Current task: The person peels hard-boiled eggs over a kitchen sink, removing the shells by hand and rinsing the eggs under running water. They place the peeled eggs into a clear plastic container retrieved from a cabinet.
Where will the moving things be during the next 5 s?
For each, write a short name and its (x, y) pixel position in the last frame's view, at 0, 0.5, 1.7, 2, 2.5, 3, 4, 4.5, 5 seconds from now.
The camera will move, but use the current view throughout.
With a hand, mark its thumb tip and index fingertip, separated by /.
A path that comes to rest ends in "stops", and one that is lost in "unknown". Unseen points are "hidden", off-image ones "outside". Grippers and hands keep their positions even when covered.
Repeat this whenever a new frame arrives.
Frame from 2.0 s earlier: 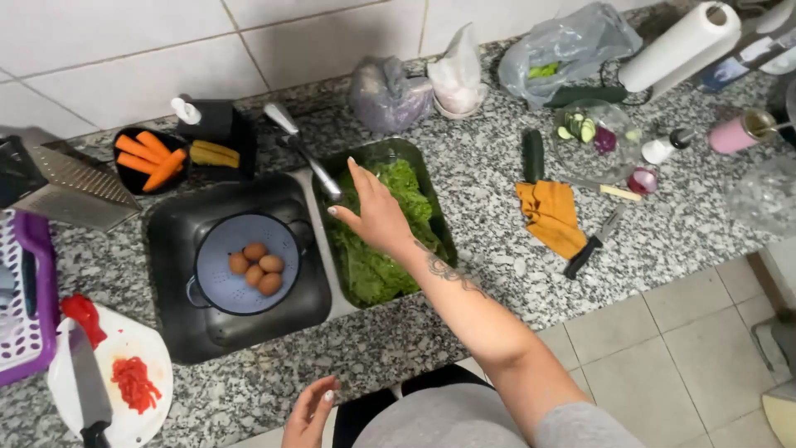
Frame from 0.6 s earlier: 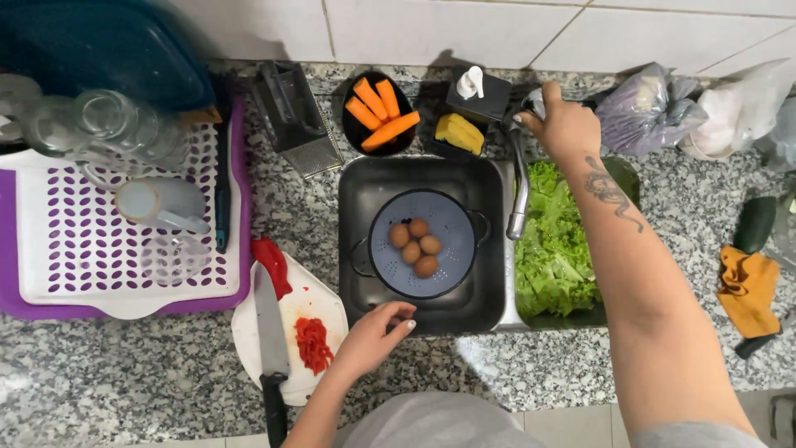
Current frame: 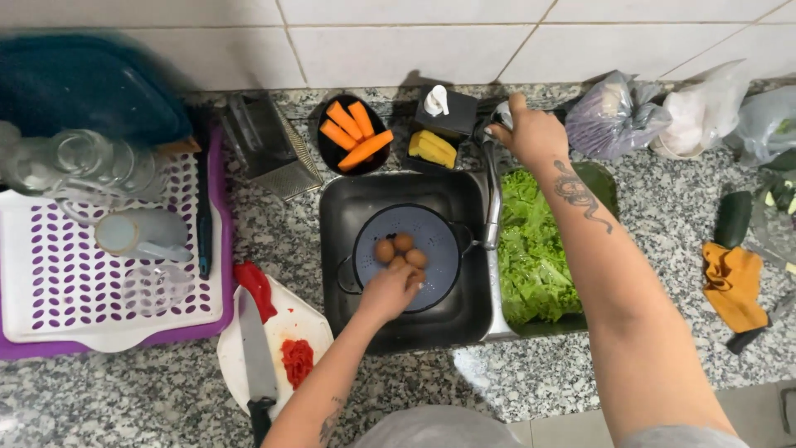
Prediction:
hard-boiled egg: (410, 277) hidden (487, 253) (484, 249) (470, 242) (472, 243) (459, 261) stops
left hand: (419, 285)/(415, 274) (417, 263)/(421, 258) (406, 295)/(404, 276) (420, 292)/(419, 278) (471, 247)/(475, 233) (474, 251)/(479, 236) (447, 290)/(460, 267) (456, 292)/(447, 269) (457, 294)/(446, 272)
right hand: (490, 128)/(516, 114) (487, 145)/(529, 87) (486, 282)/(491, 260) (484, 274)/(490, 256) (490, 245)/(468, 253) (493, 251)/(472, 249) (481, 275)/(455, 277) (476, 278)/(459, 275) (471, 288)/(459, 261)

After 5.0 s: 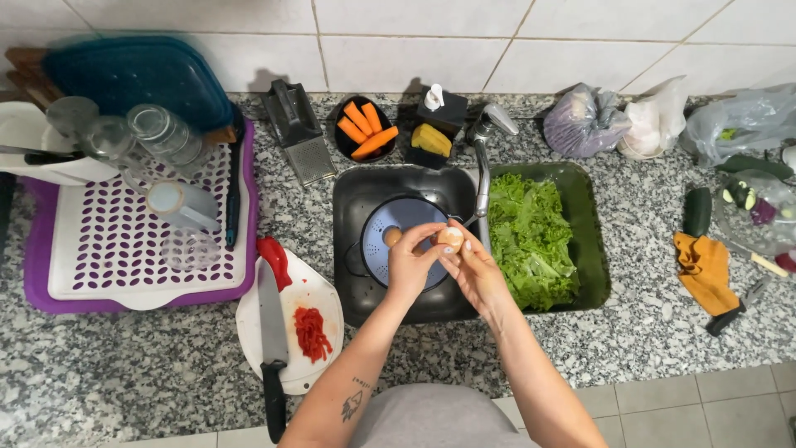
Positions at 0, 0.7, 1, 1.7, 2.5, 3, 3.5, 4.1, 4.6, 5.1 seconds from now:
hard-boiled egg: (450, 238) (450, 239) (452, 236) (451, 238) (448, 241) (448, 239) (472, 229) (531, 279) (730, 277) outside
left hand: (452, 246)/(442, 227) (451, 243)/(441, 225) (449, 243)/(437, 216) (450, 246)/(441, 226) (449, 255)/(445, 224) (434, 241)/(430, 229) (422, 245)/(436, 226) (408, 263)/(417, 251) (418, 254)/(424, 248) (494, 232)/(482, 246)
right hand: (464, 242)/(454, 223) (460, 244)/(450, 224) (453, 244)/(452, 221) (459, 241)/(452, 219) (454, 238)/(447, 224) (464, 233)/(451, 223) (461, 240)/(477, 220) (552, 278)/(526, 258) (722, 278)/(735, 269) outside

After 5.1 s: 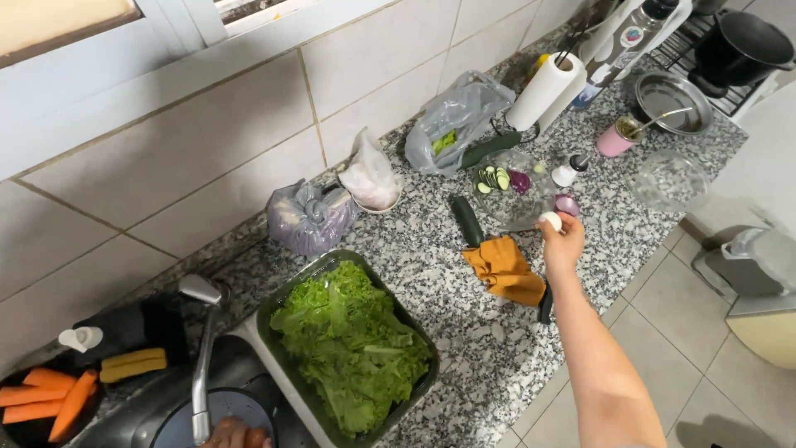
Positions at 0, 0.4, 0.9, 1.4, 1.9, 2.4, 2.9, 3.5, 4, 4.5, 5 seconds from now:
hard-boiled egg: (550, 223) (537, 311) (377, 415) outside outside outside outside outside outside outside outside
left hand: (252, 419)/(248, 443) (257, 438)/(251, 444) outside outside outside outside outside outside outside outside outside
right hand: (542, 225)/(554, 221) (536, 309)/(541, 302) (380, 417)/(384, 400) outside outside outside outside outside outside outside outside

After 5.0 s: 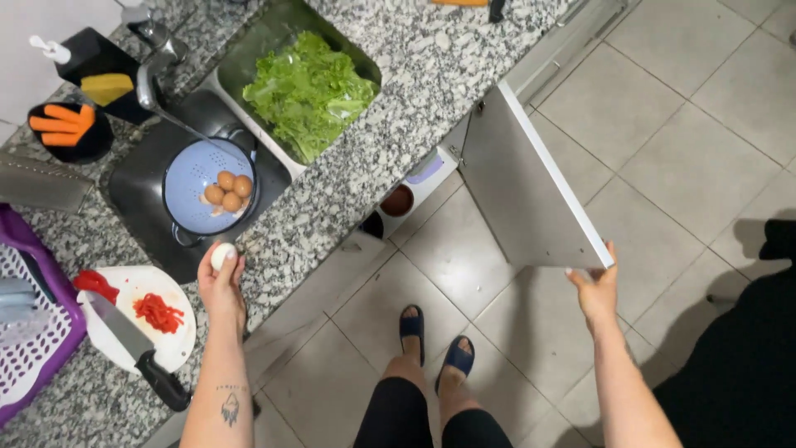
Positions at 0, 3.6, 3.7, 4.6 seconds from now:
hard-boiled egg: (224, 256) hidden (183, 282) (347, 246)
clear plastic container: hidden (481, 234) (504, 241) (328, 253)
gray cabinet door: (529, 193) (523, 162) (509, 172) hidden
right hand: (567, 272)/(613, 243) (507, 232)/(514, 228) (540, 222)/(551, 218) (362, 243)/(366, 238)

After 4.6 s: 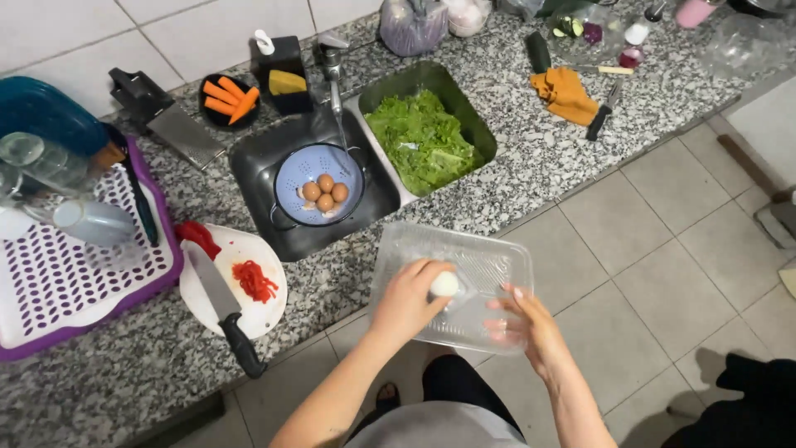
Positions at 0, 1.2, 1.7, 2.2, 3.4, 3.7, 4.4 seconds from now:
hard-boiled egg: (444, 285) (525, 91) stops
hard-boiled egg: (340, 192) (340, 180) (363, 152) (358, 152) (344, 131) stops
clear plastic container: (451, 287) (531, 119) stops
left hand: (446, 298)/(453, 270) (350, 195)/(345, 176) (362, 173)/(343, 144) (346, 146)/(350, 153) (335, 124)/(324, 107) (334, 122)/(324, 112) (334, 125)/(320, 119)
right hand: (516, 290)/(501, 286) (457, 155)/(460, 151) (361, 157)/(361, 137) (355, 156)/(351, 131) (356, 127)/(348, 126) (355, 128)/(346, 128) (348, 128)/(343, 127)

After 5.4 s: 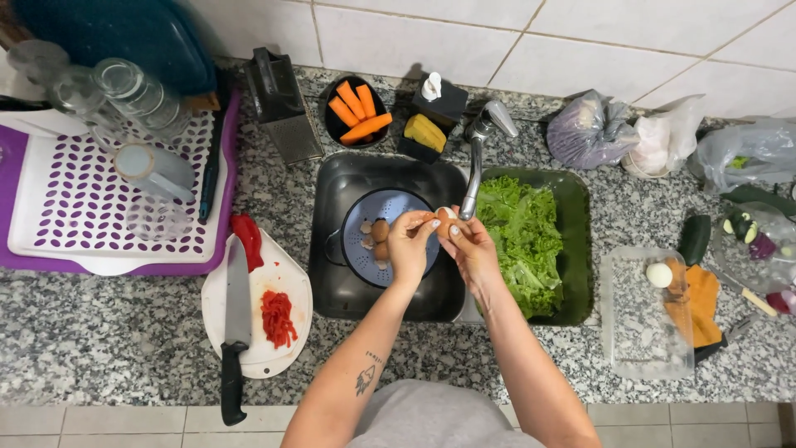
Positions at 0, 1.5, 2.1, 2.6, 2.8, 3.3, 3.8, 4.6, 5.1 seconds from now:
hard-boiled egg: (446, 221) (447, 219) (448, 220) (446, 225) (446, 225) (446, 223) (445, 223) (451, 247) (565, 307)
left hand: (440, 220)/(430, 212) (443, 228)/(435, 217) (449, 229)/(436, 202) (442, 222)/(437, 214) (446, 228)/(444, 214) (441, 227)/(441, 221) (437, 225)/(440, 214) (417, 247)/(420, 231) (463, 226)/(462, 220)
right hand: (451, 226)/(452, 211) (454, 221)/(452, 205) (457, 218)/(455, 202) (456, 219)/(454, 209) (455, 217)/(450, 206) (455, 217)/(449, 208) (453, 214)/(449, 207) (461, 236)/(452, 231) (554, 312)/(570, 293)

